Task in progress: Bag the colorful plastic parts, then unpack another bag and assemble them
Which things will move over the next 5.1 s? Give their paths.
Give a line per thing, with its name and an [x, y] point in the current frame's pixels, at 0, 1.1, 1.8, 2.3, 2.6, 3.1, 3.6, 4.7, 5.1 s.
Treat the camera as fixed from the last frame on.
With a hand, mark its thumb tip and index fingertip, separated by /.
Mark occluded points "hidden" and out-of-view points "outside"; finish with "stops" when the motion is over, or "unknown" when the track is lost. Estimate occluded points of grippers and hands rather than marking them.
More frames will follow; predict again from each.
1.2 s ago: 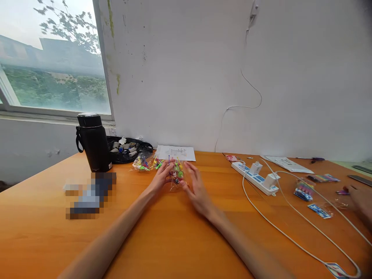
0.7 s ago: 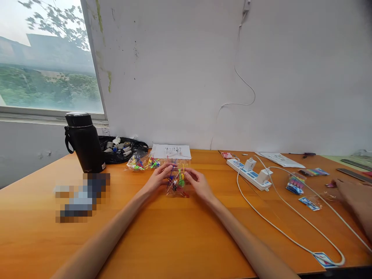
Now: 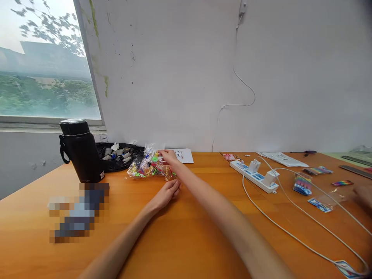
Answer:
clear bag filled with colorful plastic parts: [153, 160] [144, 165] stops
clear plastic parts bag: [167, 172] [167, 172] [167, 172] [167, 172] [167, 172] [167, 172] [167, 172] [215, 193] [211, 194]
left hand: [183, 182]/[181, 191] [173, 176]/[167, 185] [167, 194]/[170, 194] [169, 193]/[173, 195] [168, 193]/[174, 196] [168, 193]/[177, 195] [168, 194]/[178, 195] [179, 186]/[186, 187] [186, 196]/[181, 177]
right hand: [160, 152]/[158, 154] [210, 176]/[213, 185] [213, 190]/[211, 192] [211, 190]/[206, 193] [210, 187]/[204, 191] [208, 187]/[203, 188] [206, 187]/[203, 187] [212, 177]/[207, 175] [205, 182]/[202, 183]

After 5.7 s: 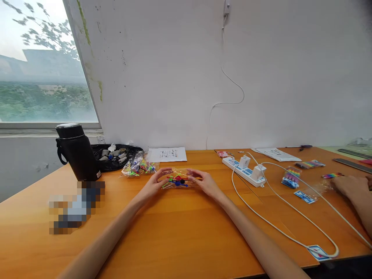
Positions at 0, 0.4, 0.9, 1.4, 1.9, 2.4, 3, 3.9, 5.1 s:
left hand: [170, 178]/[172, 170] [170, 176]/[172, 168] [167, 174]/[169, 167] [164, 173]/[167, 164] [165, 174]/[167, 164] [166, 175]/[168, 165] [167, 175]/[170, 166] [170, 180]/[171, 168] [165, 175]/[166, 165]
right hand: [189, 177]/[186, 170] [190, 177]/[186, 171] [191, 177]/[188, 179] [191, 176]/[191, 172] [192, 174]/[188, 174] [187, 181]/[185, 175] [187, 181]/[185, 172] [185, 186]/[181, 172] [190, 175]/[186, 172]

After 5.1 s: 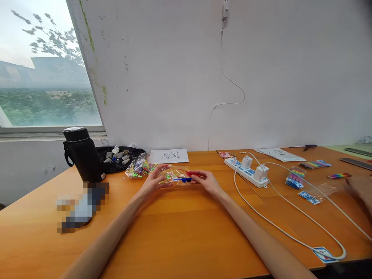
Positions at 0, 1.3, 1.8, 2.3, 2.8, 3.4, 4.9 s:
blue plastic stick: [184, 180] [180, 207] stops
blue plastic disc: [184, 180] [181, 206] stops
bunch of red, yellow and black plastic parts: [188, 177] [181, 194] stops
white plastic stick with disc: hidden hidden hidden hidden hidden [196, 171] [194, 193]
green plastic stick with disc: [175, 179] [163, 174] [166, 177] [173, 182] [174, 183] [186, 174] [189, 195]
left hand: [168, 176]/[169, 166] [159, 169]/[162, 162] [163, 173]/[166, 164] [170, 178]/[176, 171] [171, 179]/[176, 171] [160, 172]/[162, 164] [170, 181]/[171, 162]
right hand: [192, 175]/[188, 172] [186, 184]/[181, 186] [190, 177]/[185, 175] [185, 190]/[180, 184] [184, 191]/[179, 185] [197, 170]/[194, 170] [195, 172]/[192, 165]

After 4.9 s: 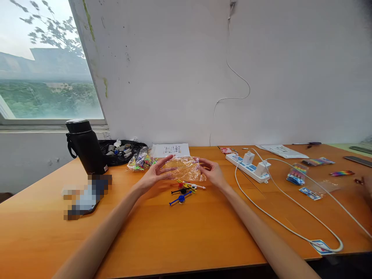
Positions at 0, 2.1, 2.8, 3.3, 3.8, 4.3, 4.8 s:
clear plastic parts bag: [183, 168] [145, 181] [138, 181] stops
blue plastic stick: [181, 199] [181, 199] [181, 199] [181, 199] [181, 199] [187, 204] [193, 212]
blue plastic disc: [181, 198] [181, 198] [181, 198] [181, 198] [181, 198] [186, 205] [193, 212]
left hand: [172, 174]/[173, 156] [140, 202]/[147, 190] [137, 202]/[141, 188] [140, 199]/[144, 185] [180, 201]/[183, 195] [185, 207]/[185, 205] [185, 206]/[188, 208]
right hand: [197, 167]/[193, 160] [341, 156]/[322, 167] [337, 156]/[334, 170] [339, 161]/[340, 173] [327, 161]/[332, 170] [330, 162]/[333, 174] [209, 154]/[205, 164]

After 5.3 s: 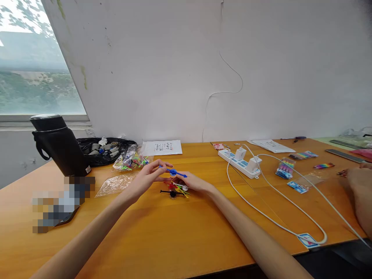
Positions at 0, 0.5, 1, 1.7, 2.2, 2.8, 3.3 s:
blue plastic stick: [173, 172] [166, 177] [167, 179] [170, 178] [169, 177] [169, 180] [172, 175]
blue plastic disc: [173, 172] [166, 177] [167, 179] [169, 177] hidden hidden [166, 180]
left hand: [167, 167]/[168, 172] [163, 170]/[163, 174] [166, 172]/[163, 176] [169, 177]/[174, 175] [169, 177]/[168, 185] [168, 182]/[171, 187] [166, 175]/[168, 182]
right hand: [174, 174]/[171, 183] [180, 167]/[182, 175] [169, 178]/[163, 171] [170, 180]/[167, 175] [171, 175]/[169, 182] [169, 181]/[165, 184] [173, 173]/[170, 176]

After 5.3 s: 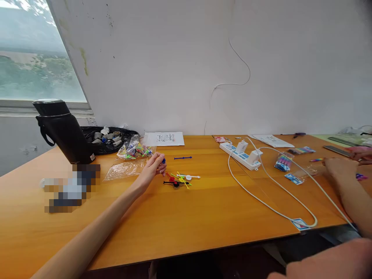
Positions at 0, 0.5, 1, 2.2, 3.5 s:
blue plastic disc: [163, 161] [161, 161] [163, 162] [209, 158] [209, 157]
left hand: [164, 155]/[162, 162] [164, 155]/[162, 162] [164, 155]/[169, 162] [174, 174]/[181, 176] [173, 174]/[177, 173]
right hand: [321, 159]/[318, 139] [328, 136]/[318, 156] unknown

